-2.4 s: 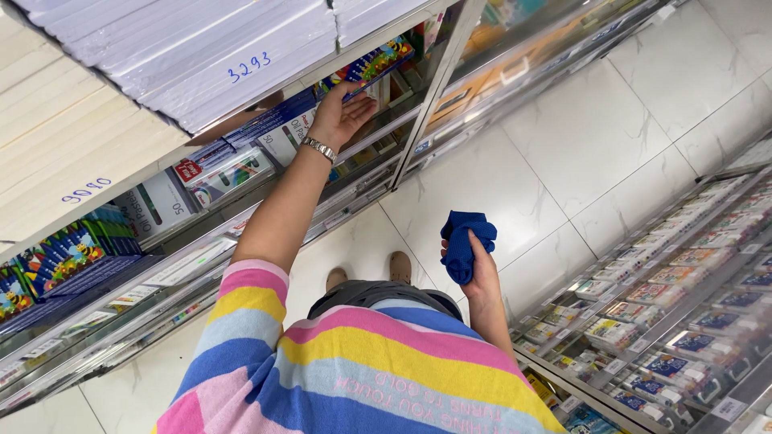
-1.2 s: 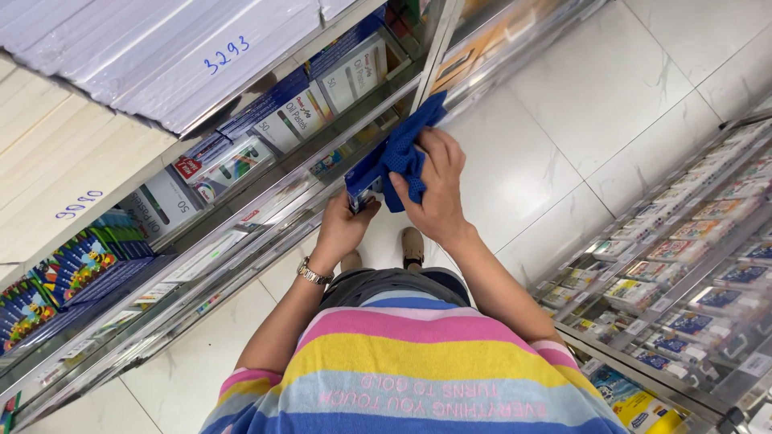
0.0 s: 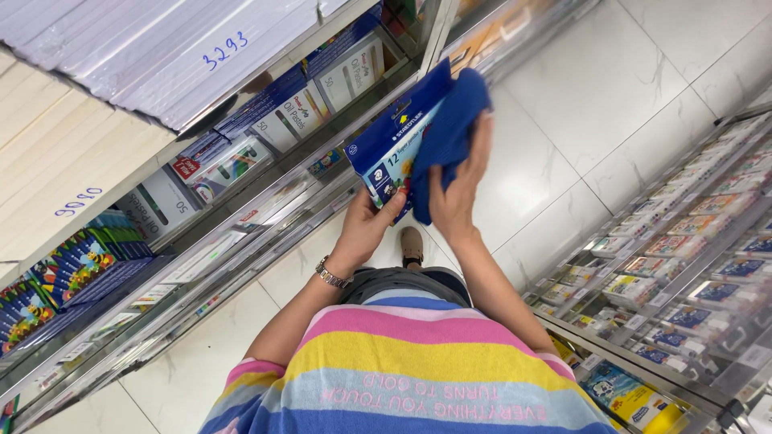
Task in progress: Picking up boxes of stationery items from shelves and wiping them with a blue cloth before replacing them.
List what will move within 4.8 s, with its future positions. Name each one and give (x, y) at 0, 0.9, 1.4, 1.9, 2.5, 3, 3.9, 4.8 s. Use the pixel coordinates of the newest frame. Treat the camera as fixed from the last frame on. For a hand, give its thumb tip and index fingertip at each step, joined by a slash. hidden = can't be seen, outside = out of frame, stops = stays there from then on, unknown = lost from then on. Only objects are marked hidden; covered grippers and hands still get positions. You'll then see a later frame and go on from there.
blue cloth: (446, 135) (464, 223) (455, 196) (473, 201) (469, 194) (477, 183) (562, 179) (617, 124)
blue crayon box with bee picture: (398, 142) (440, 160) (342, 72) hidden hidden hidden hidden hidden
left hand: (399, 198)/(394, 179) (394, 187)/(407, 184) (312, 93)/(314, 95) (305, 25)/(290, 24) (275, 36)/(294, 25) (346, 40)/(332, 44) (498, 35)/(491, 35) (521, 20)/(510, 2)
right hand: (439, 159)/(488, 124) (474, 163)/(450, 149) (430, 182)/(425, 157) (461, 190)/(455, 171) (458, 191)/(454, 177) (464, 184)/(460, 172) (538, 175)/(540, 152) (607, 120)/(607, 107)

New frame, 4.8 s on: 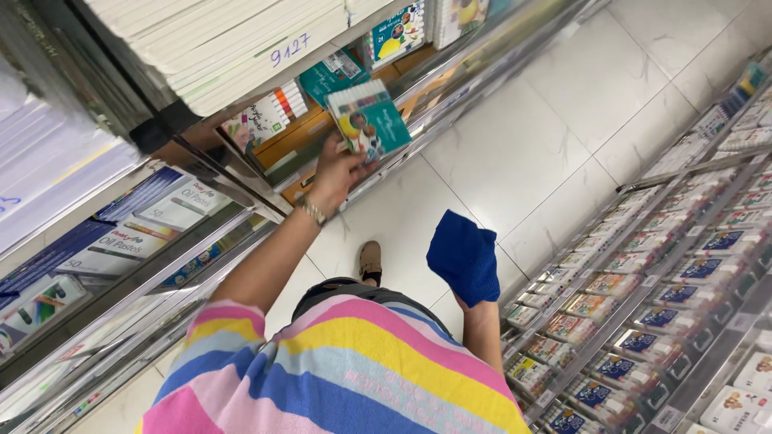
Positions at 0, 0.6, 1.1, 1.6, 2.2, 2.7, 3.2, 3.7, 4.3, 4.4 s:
blue cloth: (464, 257) (408, 154) (510, 160) (513, 193) (481, 160) (477, 186) (474, 196) (491, 208) (522, 201) (532, 194)
small teal acrylic marker pack: (369, 121) (453, 161) (478, 186) (482, 161) (397, 109) (336, 83) (336, 82) (332, 72) stops
teal and white acrylic marker pack with lemon picture: (461, 17) (461, 17) (461, 17) (461, 17) (461, 17) (461, 17) (461, 17) (461, 17) outside outside
left hand: (364, 156)/(355, 136) (408, 208)/(413, 188) (442, 215)/(448, 180) (446, 184)/(448, 165) (384, 145)/(383, 134) (323, 93)/(323, 88) (344, 113)/(321, 103) outside/(437, 1) outside (454, 2)/outside
right hand: (455, 253)/(457, 238) (397, 196)/(397, 158) (520, 142)/(512, 149) (504, 203)/(496, 171) (487, 157)/(479, 148) (480, 179)/(473, 172) (477, 188)/(470, 183) (497, 201)/(489, 198) (527, 194)/(517, 192) (537, 185)/(526, 184)

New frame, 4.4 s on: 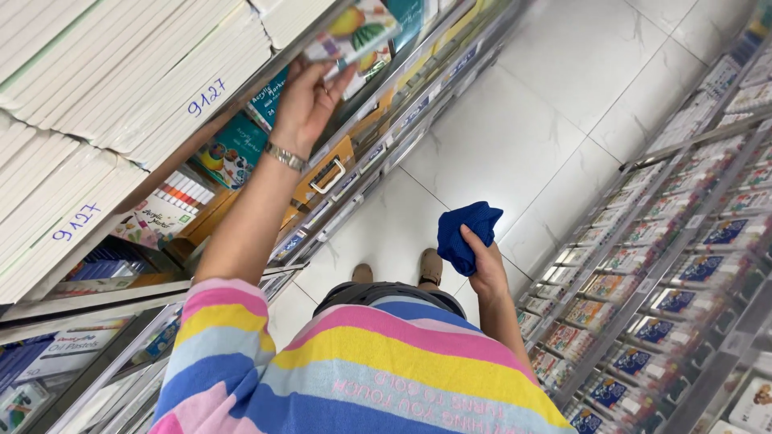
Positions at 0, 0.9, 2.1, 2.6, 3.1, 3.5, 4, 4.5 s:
blue cloth: (466, 235) (488, 120) (545, 180) (486, 200) (501, 198) (516, 197) (546, 187) (581, 204)
teal and white acrylic marker pack with lemon picture: (352, 36) (457, 172) (492, 186) (406, 108) (335, 20) (345, 38) stops
left hand: (328, 63)/(323, 46) (444, 226)/(436, 184) (445, 217)/(450, 204) (378, 159)/(372, 134) (297, 42)/(292, 32) (311, 21)/(298, 12) (364, 58)/(338, 58) (470, 166)/(459, 152)
right hand: (466, 227)/(461, 222) (473, 140)/(508, 101) (544, 169)/(522, 160) (512, 185)/(486, 174) (524, 187)/(507, 181) (538, 189)/(521, 181) (567, 176)/(552, 171) (606, 194)/(587, 189)

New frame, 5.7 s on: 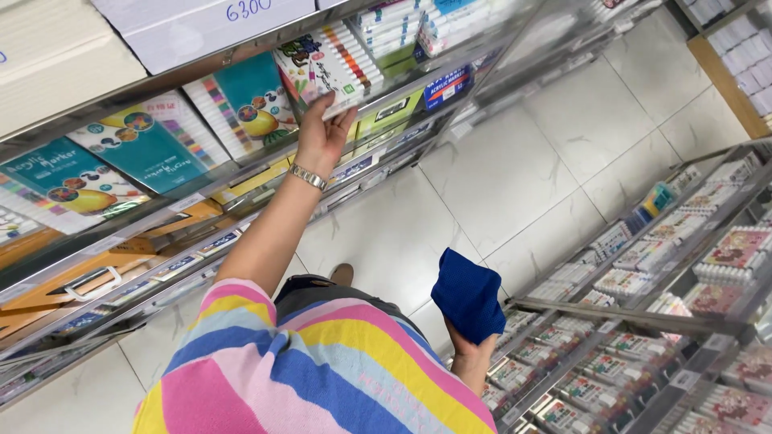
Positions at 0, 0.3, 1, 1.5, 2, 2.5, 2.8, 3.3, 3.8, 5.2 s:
blue cloth: (468, 294) (465, 273) (477, 170) (529, 139) (464, 222) (476, 230) (517, 185) (474, 238) (551, 226) (586, 234)
large white 60-colour marker box: (328, 70) (339, 83) (426, 185) (473, 201) (483, 213) (492, 210) (482, 226) (479, 187) (485, 171) (506, 187)
left hand: (328, 96)/(332, 92) (349, 133)/(352, 124) (426, 257)/(413, 224) (474, 262)/(461, 221) (471, 275)/(463, 255) (475, 281)/(470, 264) (493, 275)/(483, 244) (454, 262)/(448, 245) (471, 258)/(462, 229) (483, 287)/(466, 245)
right hand: (488, 291)/(476, 278) (485, 262)/(468, 256) (465, 196)/(480, 163) (508, 168)/(533, 140) (469, 249)/(470, 226) (478, 267)/(475, 241) (509, 210)/(525, 174) (493, 250)/(488, 219) (563, 195)/(532, 186) (585, 220)/(564, 188)

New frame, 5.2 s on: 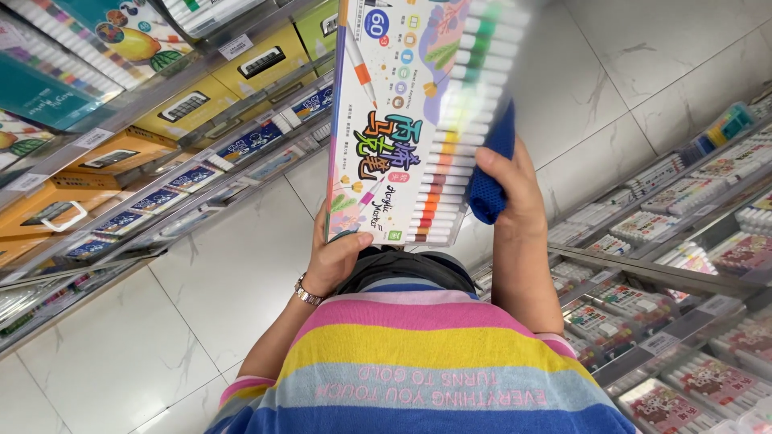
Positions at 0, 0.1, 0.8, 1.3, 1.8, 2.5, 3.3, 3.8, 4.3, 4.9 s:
blue cloth: (491, 175) (493, 177) (492, 168) (429, 175) (433, 125) (436, 82) (412, 83) (423, 98) (460, 74) outside
large white 60-colour marker box: (422, 115) (424, 116) (434, 118) (341, 89) outside outside stops
left hand: (367, 236)/(360, 187) (367, 237)/(359, 188) (387, 230)/(379, 183) (330, 179)/(344, 151) (244, 88)/(251, 63) (199, 21)/(204, 4) outside/(225, 0) outside outside (416, 20)/(404, 1)
right hand: (481, 156)/(474, 113) (486, 157)/(476, 115) (473, 147)/(475, 115) (427, 176)/(420, 138) (447, 119)/(440, 103) (446, 69)/(443, 62) (421, 65)/(418, 63) (437, 81)/(429, 81) (471, 54)/(463, 55) outside

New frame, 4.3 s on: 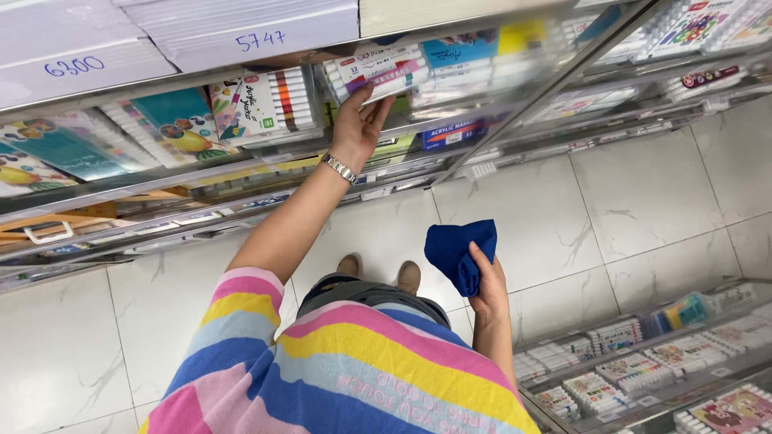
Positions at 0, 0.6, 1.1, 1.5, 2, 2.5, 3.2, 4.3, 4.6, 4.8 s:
blue cloth: (461, 252) (455, 171) (483, 183) (507, 187) (480, 182) (479, 198) (511, 268) (521, 265) (549, 273) (583, 299)
clear 12-marker case with pink label: (376, 72) (481, 195) (436, 204) (448, 211) (483, 239) (491, 257) (359, 69) (354, 62) stops
left hand: (366, 84)/(374, 84) (436, 218)/(430, 198) (434, 245)/(424, 207) (432, 250)/(426, 216) (436, 239)/(443, 235) (448, 253)/(454, 244) (342, 73)/(349, 75) (448, 155)/(446, 163) (493, 194)/(491, 190) (529, 199)/(530, 193)
right hand: (474, 244)/(468, 234) (434, 214)/(435, 179) (461, 208)/(490, 186) (498, 201)/(517, 180) (538, 214)/(515, 196) (482, 241)/(495, 209) (479, 259)/(488, 234) (545, 258)/(535, 250) (575, 269)/(565, 261) (606, 290)/(597, 277)

